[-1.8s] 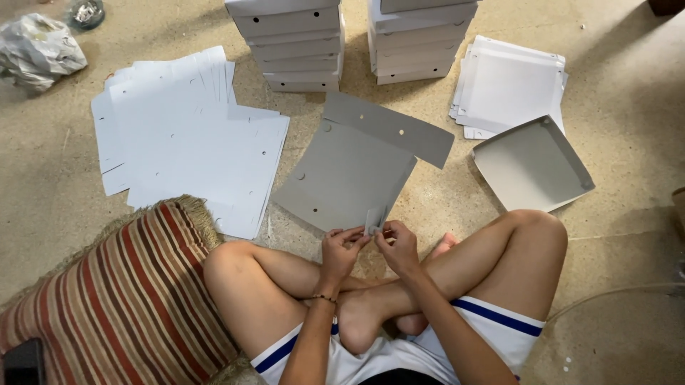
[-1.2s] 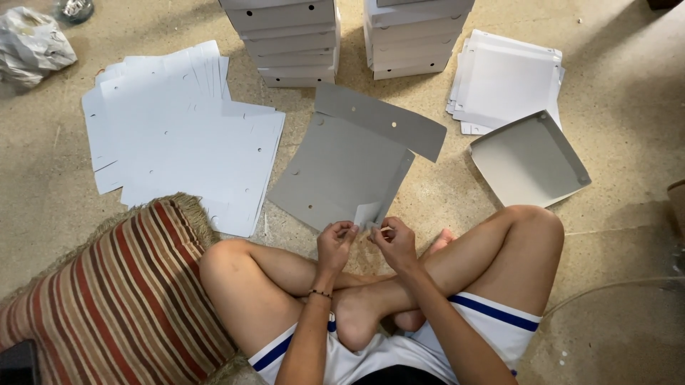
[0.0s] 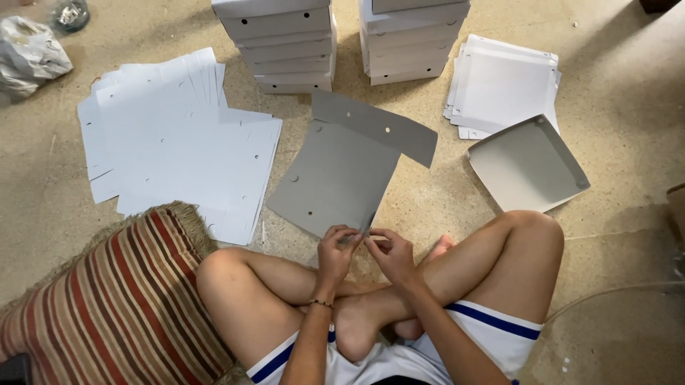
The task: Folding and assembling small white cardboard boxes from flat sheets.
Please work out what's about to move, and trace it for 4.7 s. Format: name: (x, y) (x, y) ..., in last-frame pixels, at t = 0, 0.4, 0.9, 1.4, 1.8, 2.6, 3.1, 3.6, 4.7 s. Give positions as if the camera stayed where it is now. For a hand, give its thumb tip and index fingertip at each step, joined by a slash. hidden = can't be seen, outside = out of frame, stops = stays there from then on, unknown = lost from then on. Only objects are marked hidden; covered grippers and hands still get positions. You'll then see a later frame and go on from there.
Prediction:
white cardboard box base with grey inside and holes: (342, 169) (337, 171) (359, 199) (352, 206) (348, 211) (335, 219) (338, 217) (341, 197) (350, 192)
left hand: (361, 235)/(359, 235) (360, 237)/(357, 236) (394, 256)/(386, 246) (440, 173)/(439, 176) (385, 195)/(388, 171) (389, 224)/(397, 201) (399, 222)/(404, 203) (414, 217)/(415, 203) (394, 248)/(373, 218)
right hand: (368, 241)/(370, 233) (369, 255)/(361, 235) (412, 216)/(422, 201) (401, 220)/(411, 216) (413, 218)/(410, 204) (400, 211)/(401, 211) (399, 211)/(400, 215) (414, 213)/(403, 215) (378, 223)/(382, 215)

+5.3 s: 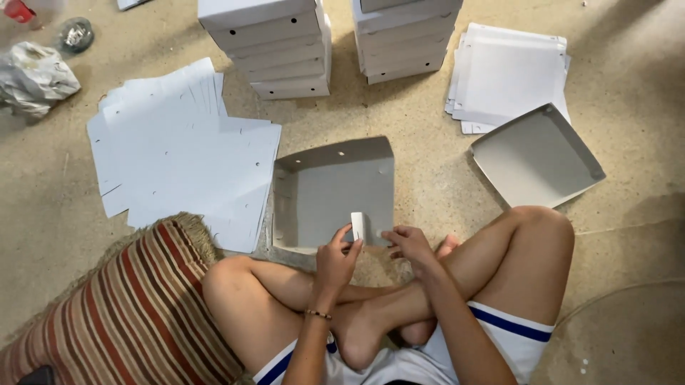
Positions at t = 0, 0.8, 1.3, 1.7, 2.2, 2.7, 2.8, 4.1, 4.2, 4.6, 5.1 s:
white cardboard box base with grey inside and holes: (334, 198) (323, 199) (319, 206) (344, 214) (349, 223) stops
left hand: (359, 239)/(351, 226) (370, 246)/(360, 237) (371, 253)/(360, 238) (381, 270)/(384, 250) (433, 171)/(394, 164) (376, 211)/(374, 194) (378, 220)/(381, 200) (389, 221)/(390, 205) (391, 221)/(390, 205) (383, 224)/(386, 206) (391, 224)/(391, 206)
right hand: (386, 234)/(386, 236) (367, 240)/(370, 245) (373, 242)/(367, 248) (392, 224)/(394, 234) (398, 211)/(402, 212) (402, 210)/(404, 209) (398, 211)/(399, 209) (398, 212)/(399, 212) stops

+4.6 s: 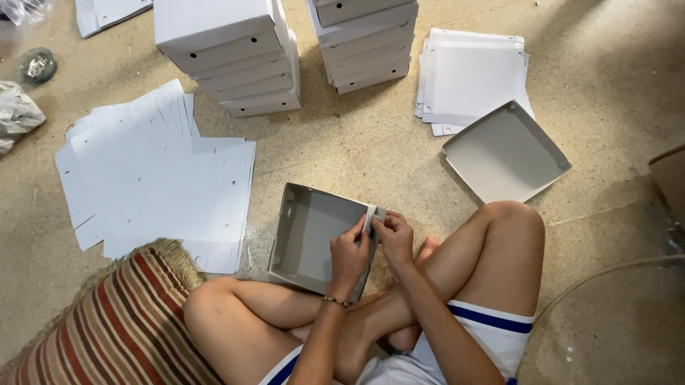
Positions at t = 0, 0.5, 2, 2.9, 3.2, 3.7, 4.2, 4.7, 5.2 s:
white cardboard box base with grey inside and holes: (321, 240) (322, 238) (313, 179) (107, 273) (107, 273) (265, 288) (281, 280) (289, 283) (299, 280)
folded white cardboard box lid: (506, 153) (506, 153) (499, 151) (306, 257) (301, 252) (306, 222) (307, 218) (307, 225) (307, 225)
left hand: (363, 232)/(364, 214) (370, 232)/(369, 214) (302, 245)/(297, 218) (278, 296)/(274, 246) (266, 305)/(261, 263) (272, 246)/(263, 229) (275, 245)/(262, 236) (274, 260)/(270, 262) (271, 267)/(270, 265)
right hand: (373, 219)/(375, 220) (374, 220)/(376, 221) (527, 179)/(539, 194) (348, 318)/(340, 314) (367, 286)/(380, 249) (341, 243)/(354, 239) (344, 242)/(369, 228) (355, 257)/(363, 253) (360, 260)/(364, 250)

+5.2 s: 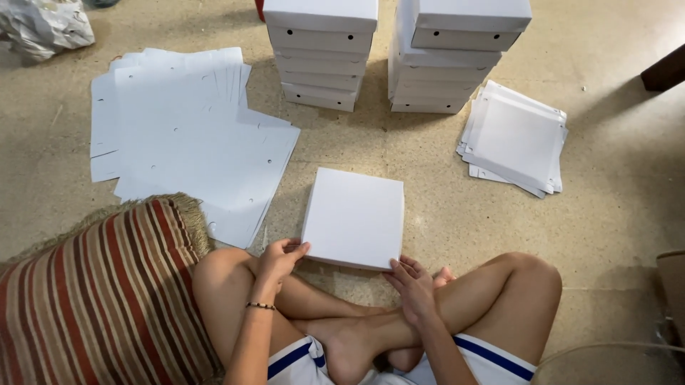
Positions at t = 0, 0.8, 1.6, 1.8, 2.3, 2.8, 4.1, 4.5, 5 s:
white cardboard box base with grey inside and holes: (348, 265) (355, 258) (350, 254) (350, 253) (356, 272) (364, 253) outside stops
folded white cardboard box lid: (354, 217) (358, 210) (355, 208) (356, 207) (356, 222) (364, 206) outside stops
flat white lid sheet with grey underside: (516, 137) (516, 137) (516, 137) (516, 137) (516, 137) (516, 137) (516, 137) (516, 137) (502, 163)
left hand: (307, 247)/(303, 246) (337, 202)/(313, 179) (340, 193)/(313, 175) (334, 192)/(321, 187) (318, 209)/(316, 202) (294, 206)/(309, 200) (348, 244)/(315, 210) (348, 244)/(315, 211) (351, 239)/(317, 206)
right hand: (396, 265)/(396, 258) (396, 219)/(422, 201) (381, 194)/(400, 171) (387, 196)/(411, 177) (398, 240)/(400, 232) (404, 233)/(405, 217) outside (488, 181)/(526, 169) (478, 194)/(481, 174)

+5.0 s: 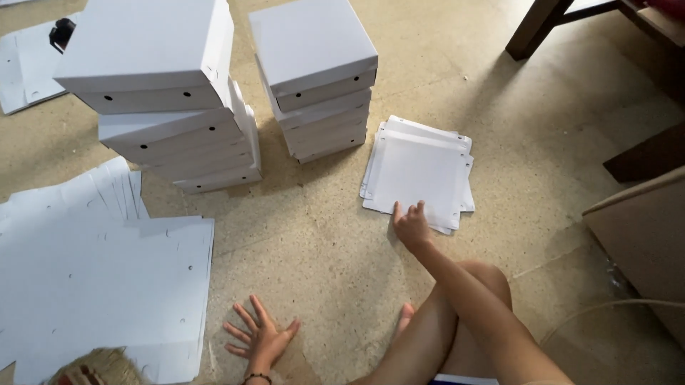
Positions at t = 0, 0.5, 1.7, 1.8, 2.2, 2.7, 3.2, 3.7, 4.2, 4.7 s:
flat white lid sheet with grey underside: (415, 180) (443, 157) (300, 289) (310, 287) (320, 279) (317, 282) (306, 278) (297, 283) (294, 286) (290, 287)
left hand: (299, 319)/(251, 300) (300, 319)/(252, 300) (279, 358)/(257, 341) (289, 358)/(268, 338) (295, 354)/(298, 345) (301, 354)/(300, 348) (314, 348)/(318, 336) (317, 345)/(321, 334) (317, 345)/(321, 339) (321, 345)/(321, 341)
right hand: (404, 219)/(399, 200) (453, 172)/(453, 178) (340, 340)/(333, 337) (319, 351)/(312, 349) (324, 334)/(327, 337) (326, 342)/(334, 336) (328, 338)/(332, 327) (327, 336)/(332, 322) (326, 336)/(331, 321) (328, 339)/(334, 328)

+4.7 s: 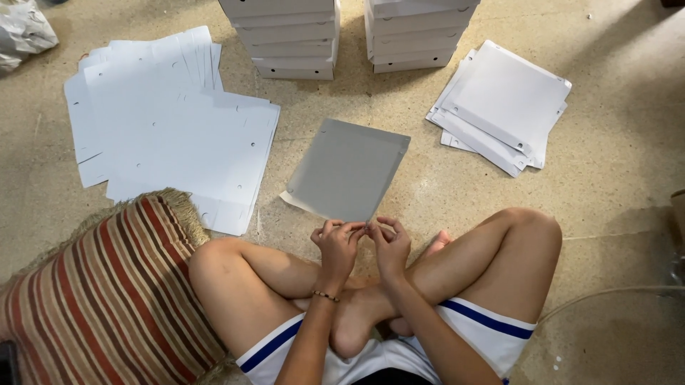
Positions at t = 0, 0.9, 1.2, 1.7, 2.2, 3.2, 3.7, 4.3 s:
flat white lid sheet with grey underside: (348, 171) (333, 185) (335, 186) (332, 193) (322, 195) (324, 198) (336, 172) (354, 177)
left hand: (366, 227)/(366, 225) (348, 246)/(350, 247) (348, 249)/(350, 249) (378, 203)/(373, 200) (387, 181)/(388, 178) (385, 190)/(387, 186) (397, 195)/(400, 191) (317, 229)/(323, 230)
right hand: (372, 225)/(379, 220) (387, 201)/(395, 198) (389, 198)/(391, 196) (392, 194)/(394, 192) (388, 195)/(386, 194) (387, 188)/(386, 187) (403, 200)/(395, 194) (410, 200)/(417, 200)

